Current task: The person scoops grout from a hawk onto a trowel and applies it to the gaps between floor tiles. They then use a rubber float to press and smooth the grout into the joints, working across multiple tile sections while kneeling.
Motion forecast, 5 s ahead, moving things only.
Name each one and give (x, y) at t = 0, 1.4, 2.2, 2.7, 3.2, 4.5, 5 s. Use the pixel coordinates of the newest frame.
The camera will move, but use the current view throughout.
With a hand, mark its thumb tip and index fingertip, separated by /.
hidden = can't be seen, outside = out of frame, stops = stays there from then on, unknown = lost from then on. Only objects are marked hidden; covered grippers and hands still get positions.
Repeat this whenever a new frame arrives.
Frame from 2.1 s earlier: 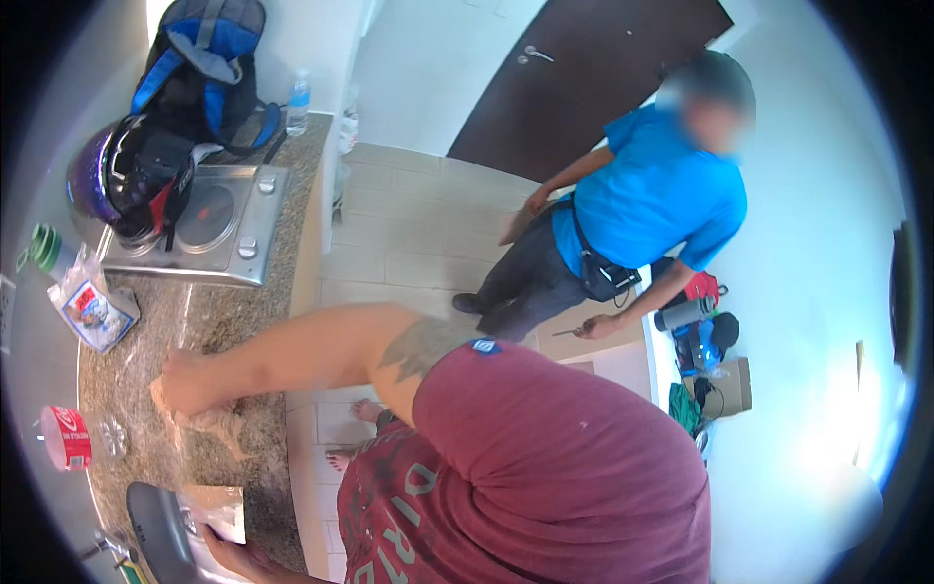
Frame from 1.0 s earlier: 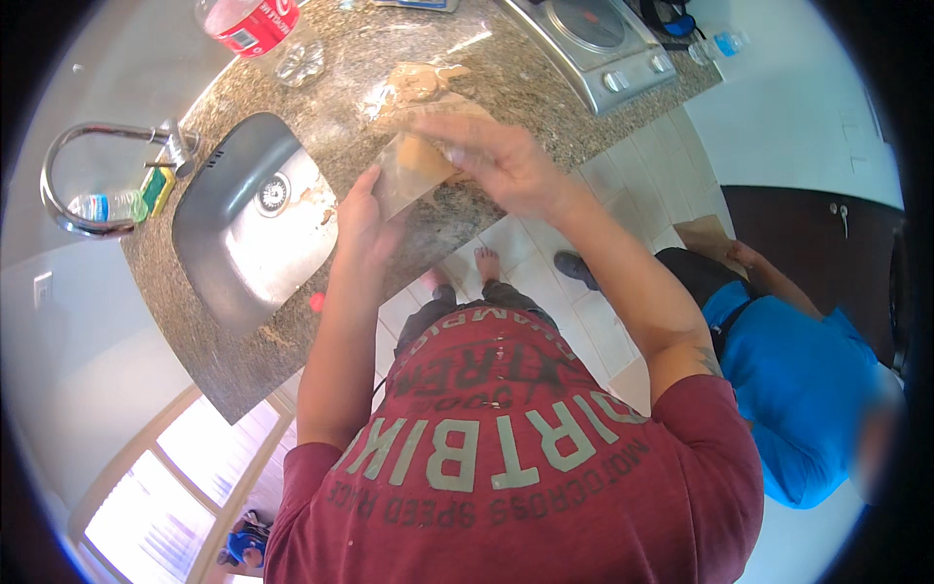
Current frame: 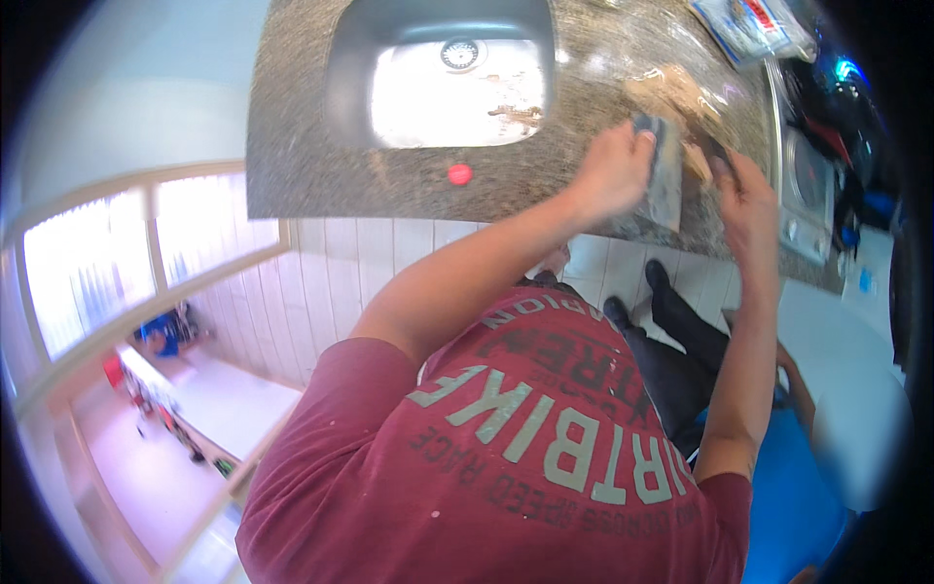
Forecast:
large silver metal scraper plate: (664, 168) (625, 170) (566, 174) (547, 178) (563, 175) (580, 161) (587, 159)
small dark metal scraper: (711, 152) (740, 228) (673, 188) (738, 135) (674, 157) (702, 171) (687, 125)
left hand: (644, 135)/(638, 150) (607, 163)/(606, 156) (547, 154)/(561, 149) (528, 163)/(542, 158) (543, 156)/(557, 154) (565, 138)/(580, 135) (569, 128)/(582, 128)
right hand: (723, 167)/(725, 146) (755, 232)/(748, 229) (697, 181)/(700, 182) (743, 118)/(743, 119) (690, 186)/(670, 154) (725, 186)/(697, 159) (717, 166)/(690, 134)

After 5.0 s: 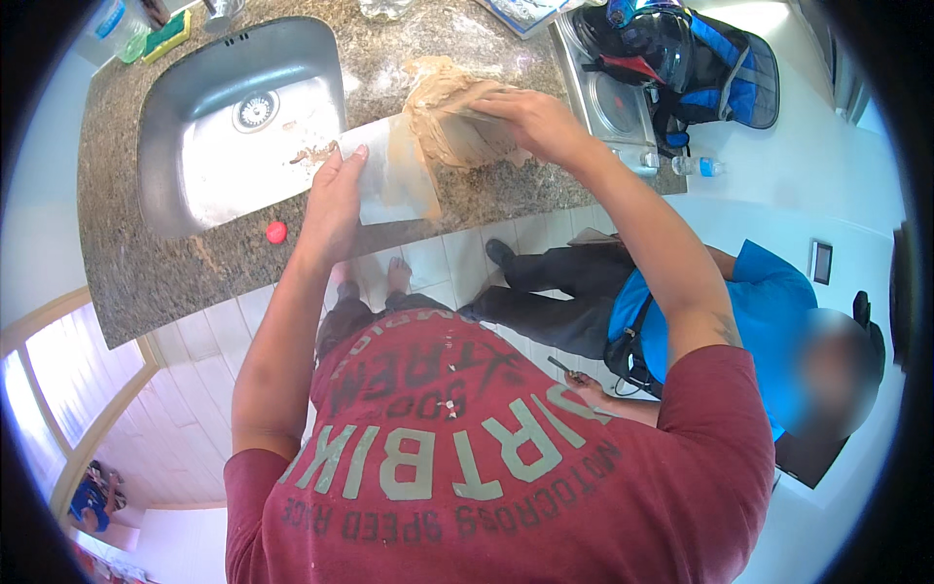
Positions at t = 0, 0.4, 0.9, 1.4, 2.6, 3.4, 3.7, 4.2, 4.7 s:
large silver metal scraper plate: (388, 172) (397, 159) (465, 138) (429, 128) (377, 144) (442, 158) (347, 214) (213, 548) (224, 580)
small dark metal scraper: (479, 105) (523, 138) (511, 146) (523, 144) (488, 128) (507, 147) (565, 113) (583, 72) (468, 125)
left hand: (363, 150)/(377, 145) (366, 141)/(382, 140) (449, 119)/(465, 119) (399, 99)/(417, 92) (329, 118)/(350, 112) (406, 134)/(434, 122) (265, 219)/(288, 183) (206, 569)/(194, 549) outside/(212, 583)
right hand: (518, 131)/(484, 112) (553, 159)/(533, 135) (532, 191)/(512, 159) (555, 174)/(520, 144) (500, 122)/(494, 124) (545, 179)/(503, 150) (555, 131)/(540, 104) (600, 77)/(583, 54) (526, 141)/(453, 119)

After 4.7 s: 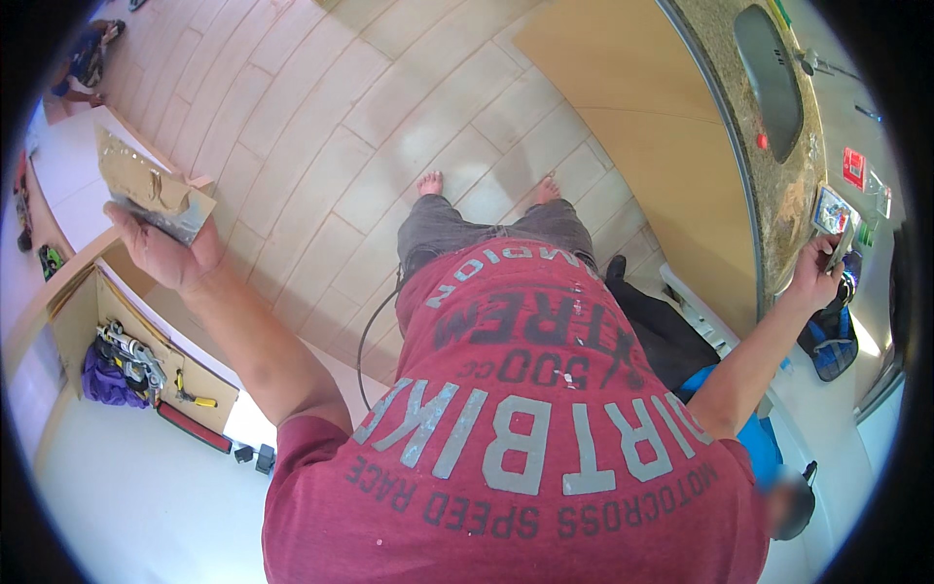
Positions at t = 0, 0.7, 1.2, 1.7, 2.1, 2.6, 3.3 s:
large silver metal scraper plate: (155, 190) (66, 265) (90, 267) (61, 217) (36, 201) hidden hidden
small dark metal scraper: (841, 244) outside outside hidden hidden hidden (214, 19)
left hand: (110, 216)/(129, 169) (50, 289)/(50, 254) (75, 292)/(75, 271) (50, 241)/(54, 224) (25, 220)/(32, 205) unknown
right hand: (842, 266)/(845, 240) (759, 7)/outside unknown

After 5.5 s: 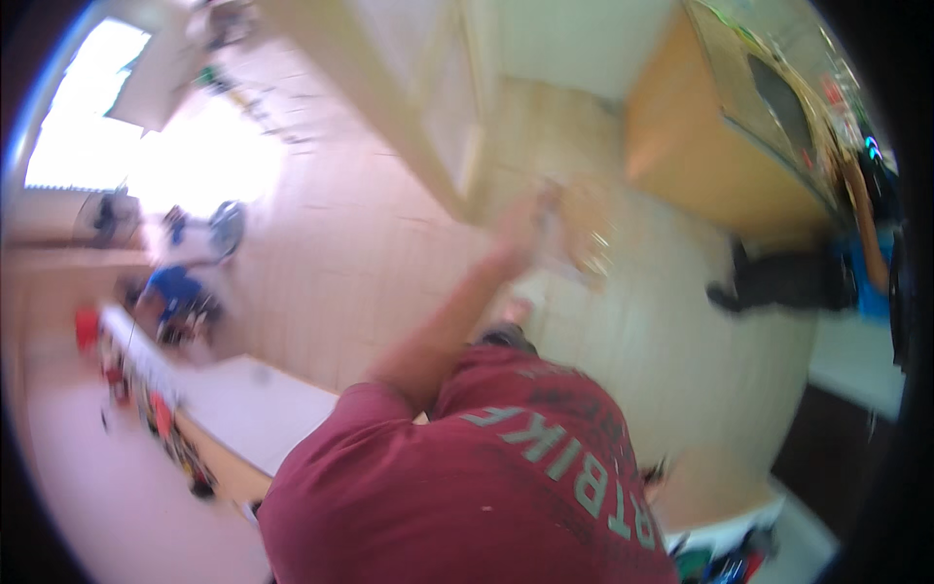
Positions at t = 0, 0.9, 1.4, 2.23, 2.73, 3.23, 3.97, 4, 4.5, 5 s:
large silver metal scraper plate: (578, 234) (528, 199) (644, 217) (322, 372) (247, 358) (210, 303) (151, 198) (150, 196) (146, 152) (134, 136)
small dark metal scraper: hidden (709, 387) (737, 365) (649, 249) (371, 211) (312, 158) (218, 102) (211, 101) (185, 91) (175, 83)
left hand: (539, 188)/(550, 189) (502, 177)/(514, 160) (635, 197)/(638, 181) (287, 396)/(285, 367) (227, 374)/(227, 354) (192, 321)/(199, 309) (138, 212)/(144, 204) (137, 210)/(143, 202) (136, 163)/(143, 158) (124, 143)/(130, 138)
right hand: (658, 468)/(657, 462) (715, 388)/(710, 389) (743, 368)/(739, 368) (656, 240)/(653, 247) (370, 200)/(373, 207) (311, 150)/(314, 153) (218, 95)/(220, 99) (211, 95)/(213, 99) (184, 86)/(186, 89) (175, 78)/(177, 80)

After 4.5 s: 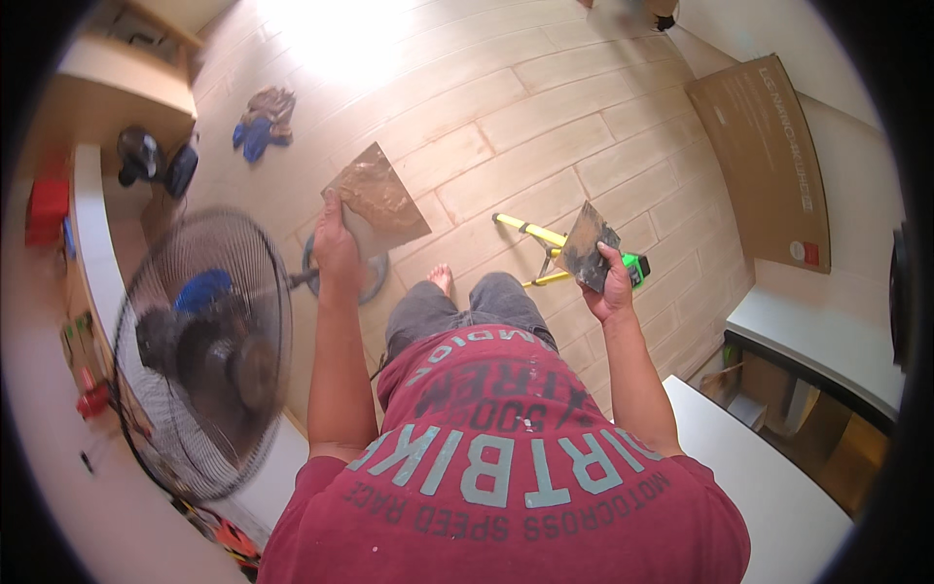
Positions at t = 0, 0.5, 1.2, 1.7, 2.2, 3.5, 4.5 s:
large silver metal scraper plate: (376, 201) (353, 5) outside outside outside outside outside
small dark metal scraper: (590, 247) (554, 58) outside outside outside outside outside
left hand: (328, 199)/(351, 187) outside outside outside outside outside outside
right hand: (601, 243)/(592, 238) (568, 55)/(559, 54) outside outside outside outside outside

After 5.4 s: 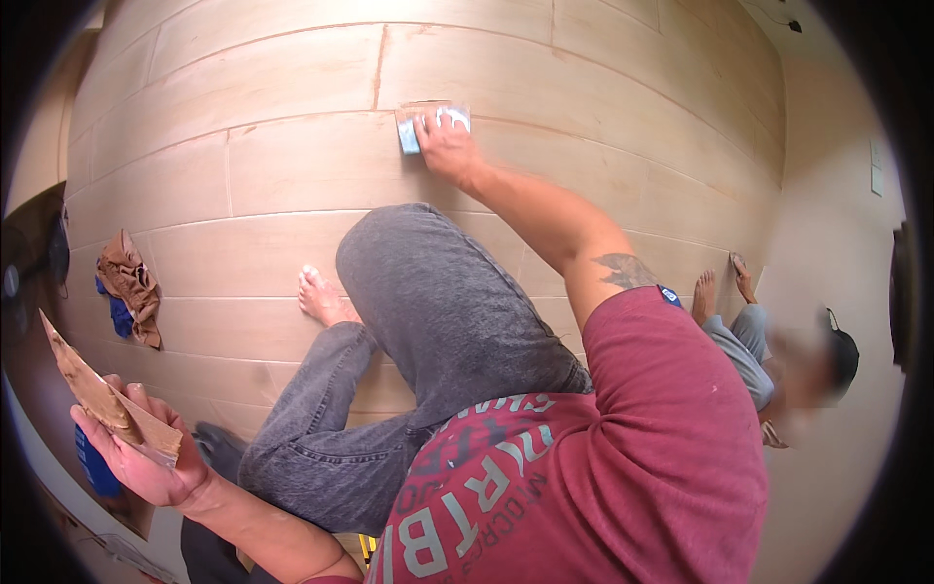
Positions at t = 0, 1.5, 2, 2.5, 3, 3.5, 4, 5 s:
large silver metal scraper plate: (111, 399) (102, 294) (91, 306) (100, 289) (106, 274) (111, 292) (114, 286) (118, 316)
small dark metal scraper: (432, 127) (638, 163) (590, 121) (589, 159) (510, 128) (657, 161) (670, 175) (507, 103)
left hand: (82, 415)/(95, 365) (61, 325)/(91, 251) (35, 358)/(65, 253) (58, 329)/(75, 268) (53, 325)/(81, 230) (68, 335)/(101, 255) (60, 326)/(102, 236) (53, 387)/(75, 255)
right hand: (429, 137)/(426, 126) (640, 177)/(633, 150) (596, 141)/(590, 140) (616, 164)/(610, 149) (534, 147)/(527, 142) (666, 178)/(663, 152) (683, 190)/(679, 172) (520, 127)/(514, 125)

